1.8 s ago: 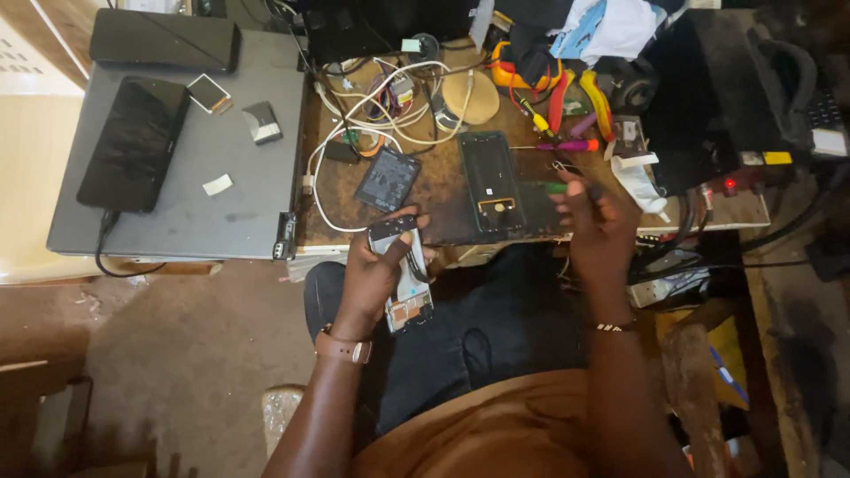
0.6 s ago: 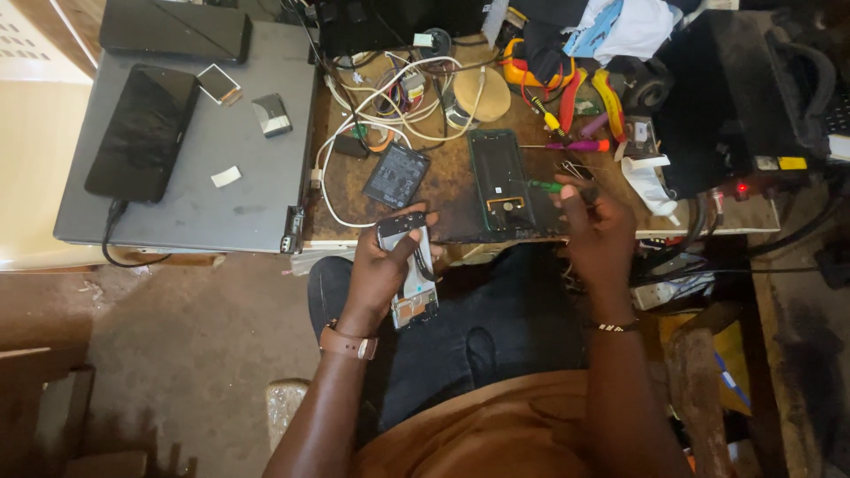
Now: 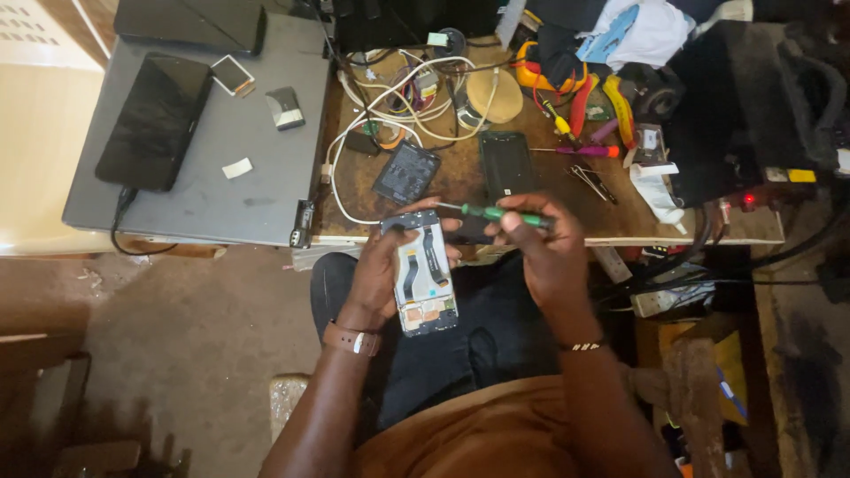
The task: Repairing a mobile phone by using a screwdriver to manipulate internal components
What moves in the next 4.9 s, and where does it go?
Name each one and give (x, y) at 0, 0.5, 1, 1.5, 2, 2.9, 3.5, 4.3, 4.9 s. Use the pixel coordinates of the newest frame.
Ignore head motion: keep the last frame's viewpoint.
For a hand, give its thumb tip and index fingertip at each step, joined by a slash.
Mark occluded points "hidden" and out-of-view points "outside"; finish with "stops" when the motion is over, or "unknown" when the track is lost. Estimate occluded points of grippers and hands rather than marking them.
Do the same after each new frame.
green-handled screwdriver: (498, 214) (477, 225) (474, 225) (467, 230) (439, 226) stops
left hand: (414, 234)/(438, 199) (385, 208)/(439, 198) (386, 210)/(438, 199) (396, 214)/(436, 198) (414, 222)/(422, 208) (413, 219)/(421, 200) stops
right hand: (507, 220)/(507, 204) (481, 227)/(486, 213) (480, 229)/(488, 215) (470, 234)/(477, 222) (434, 227)/(421, 199) (435, 230)/(413, 183) (427, 220)/(423, 191) (428, 215)/(425, 192) (419, 221)/(422, 185)

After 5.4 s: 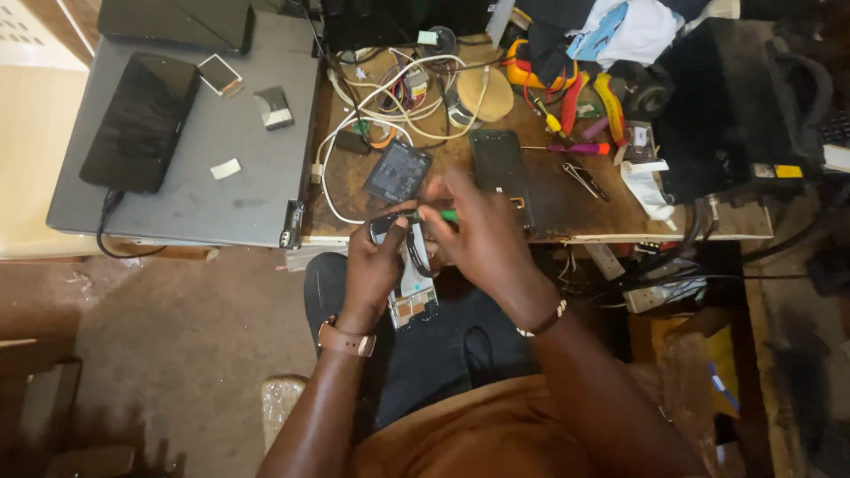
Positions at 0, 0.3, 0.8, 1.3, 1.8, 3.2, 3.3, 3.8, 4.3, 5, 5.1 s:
opened phone with exposed internals: (406, 270) (410, 274) (410, 270) (410, 270) (415, 274) (416, 276) (416, 277) (427, 276) (416, 278) (410, 266) (409, 266)
green-handled screwdriver: (444, 215) (501, 217) (569, 185) (559, 189) (520, 197) (451, 211) (450, 211) (461, 207) (476, 203) (463, 210) (460, 210)
left hand: (411, 222)/(414, 205) (414, 223)/(423, 204) (415, 222)/(423, 202) (412, 223)/(422, 202) (369, 207)/(434, 199) (385, 222)/(438, 202) (387, 222)/(437, 203) (395, 222)/(433, 196) (389, 225)/(418, 181) (380, 223)/(418, 186) (377, 225)/(416, 188)
right hand: (421, 220)/(425, 196) (496, 227)/(493, 207) (575, 191)/(569, 175) (562, 194)/(555, 178) (547, 199)/(544, 188) (472, 195)/(469, 201) (471, 195)/(468, 200) (480, 189)/(478, 192) (512, 190)/(499, 191) (492, 192)/(484, 196) (489, 191)/(482, 195)

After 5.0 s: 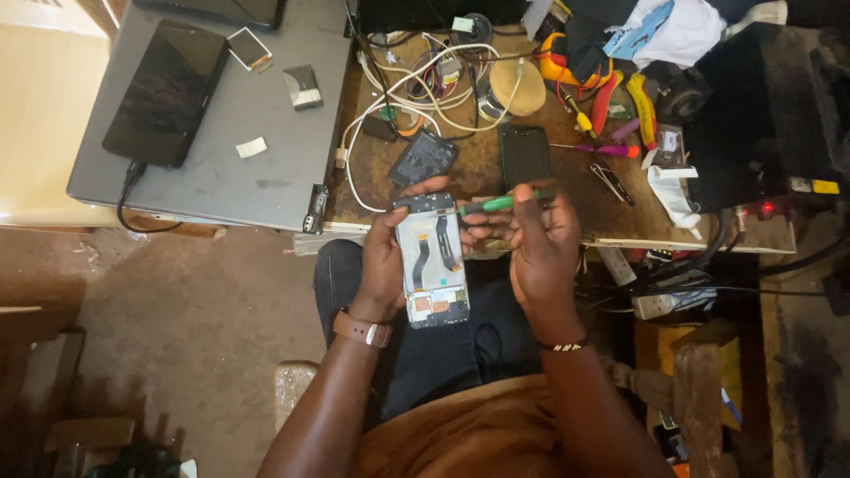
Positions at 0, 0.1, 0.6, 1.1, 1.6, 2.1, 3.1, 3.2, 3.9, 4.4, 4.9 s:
opened phone with exposed internals: (432, 260) (430, 260) (429, 260) (429, 260) (429, 254) (421, 243) (434, 250) stops
green-handled screwdriver: (491, 206) (488, 206) (464, 217) (455, 219) (471, 213) (463, 226) (468, 217) stops
left hand: (404, 215)/(443, 178) (401, 216)/(442, 180) (395, 218)/(439, 180) (390, 215)/(439, 180) (384, 203)/(438, 172) (377, 194)/(425, 166) (394, 197)/(445, 171) stops
right hand: (524, 189)/(513, 193) (521, 188)/(512, 191) (489, 208)/(484, 200) (478, 211)/(473, 206) (499, 209)/(492, 202) (465, 235)/(471, 213) (470, 221)/(473, 205) stops

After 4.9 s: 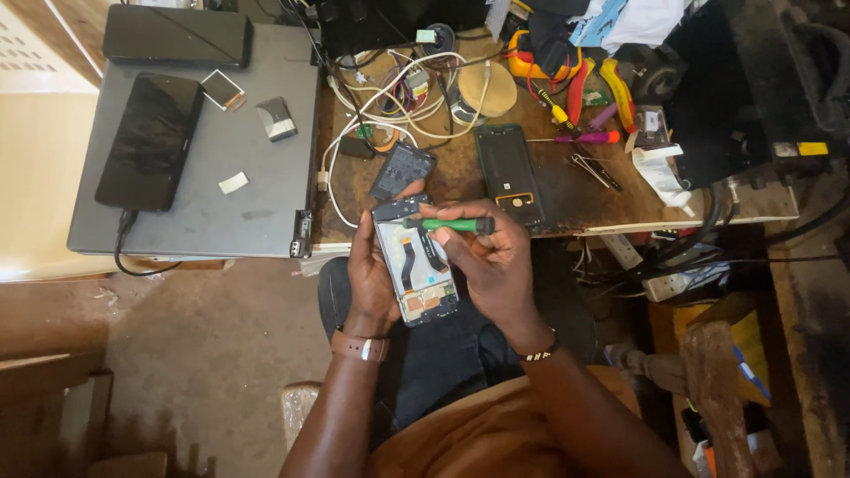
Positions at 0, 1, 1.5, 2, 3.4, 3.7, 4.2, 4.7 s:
left hand: (369, 213)/(421, 180) (367, 213)/(418, 182) (367, 212)/(418, 181) (367, 213)/(418, 181) (367, 214)/(416, 181) (368, 214)/(417, 180) (367, 212)/(409, 175) (391, 228)/(398, 176)

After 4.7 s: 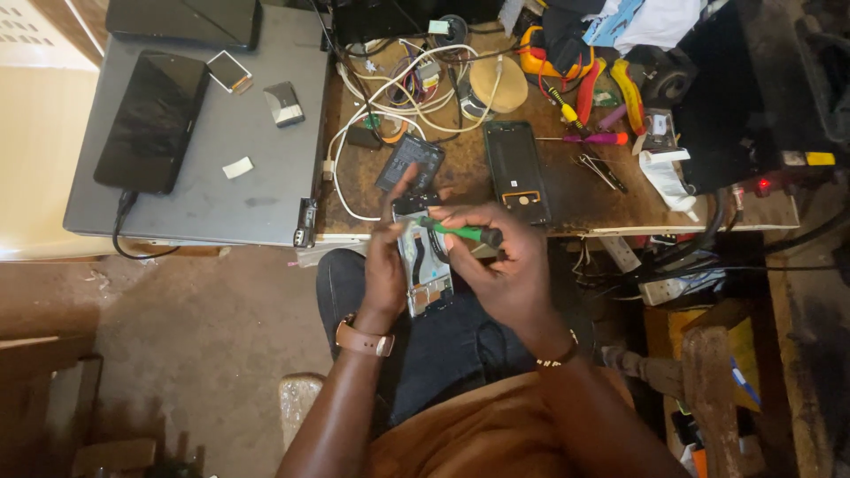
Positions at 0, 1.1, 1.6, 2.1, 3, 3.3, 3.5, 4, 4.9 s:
opened phone with exposed internals: (424, 255) (424, 257) (411, 259) (415, 256) (415, 257) (420, 257) (417, 257) (416, 258) (404, 253)
green-handled screwdriver: (453, 230) (454, 231) (452, 224) (449, 217) (444, 220) (434, 216) (428, 217) (419, 218) (423, 230)
left hand: (400, 221)/(408, 169) (401, 210)/(393, 165) (401, 208)/(400, 170) (398, 211)/(390, 169) (399, 216)/(390, 169) (409, 222)/(398, 165) (400, 216)/(393, 170) (398, 220)/(394, 172) (383, 205)/(383, 166)
right hand: (438, 235)/(442, 224) (449, 227)/(446, 204) (417, 216)/(411, 189) (435, 212)/(431, 183) (431, 223)/(430, 173) (419, 210)/(421, 173) (416, 223)/(399, 170) (413, 225)/(393, 180) (423, 231)/(415, 201)

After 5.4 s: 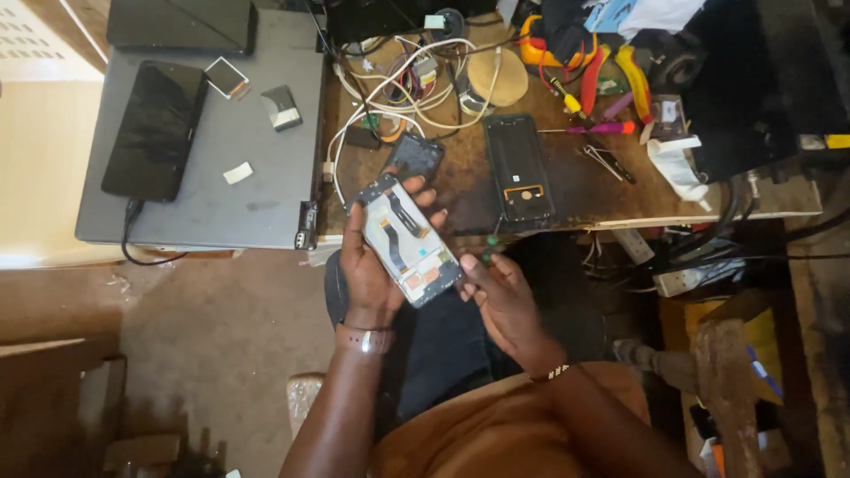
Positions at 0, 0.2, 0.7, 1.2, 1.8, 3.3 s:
opened phone with exposed internals: (406, 240) (411, 230) (453, 291) (426, 259) (425, 260) (412, 246)
green-handled screwdriver: (490, 247) (490, 241) (552, 211) (531, 225) (532, 228) (465, 188)
left hand: (358, 208)/(391, 171) (351, 206)/(390, 164) (435, 256)/(484, 218) (385, 220)/(434, 170) (387, 219)/(437, 171) (383, 200)/(446, 202)
right hand: (464, 260)/(461, 253) (460, 254)/(456, 243) (478, 242)/(469, 212) (557, 221)/(549, 204) (549, 224)/(541, 223) (472, 193)/(463, 147)

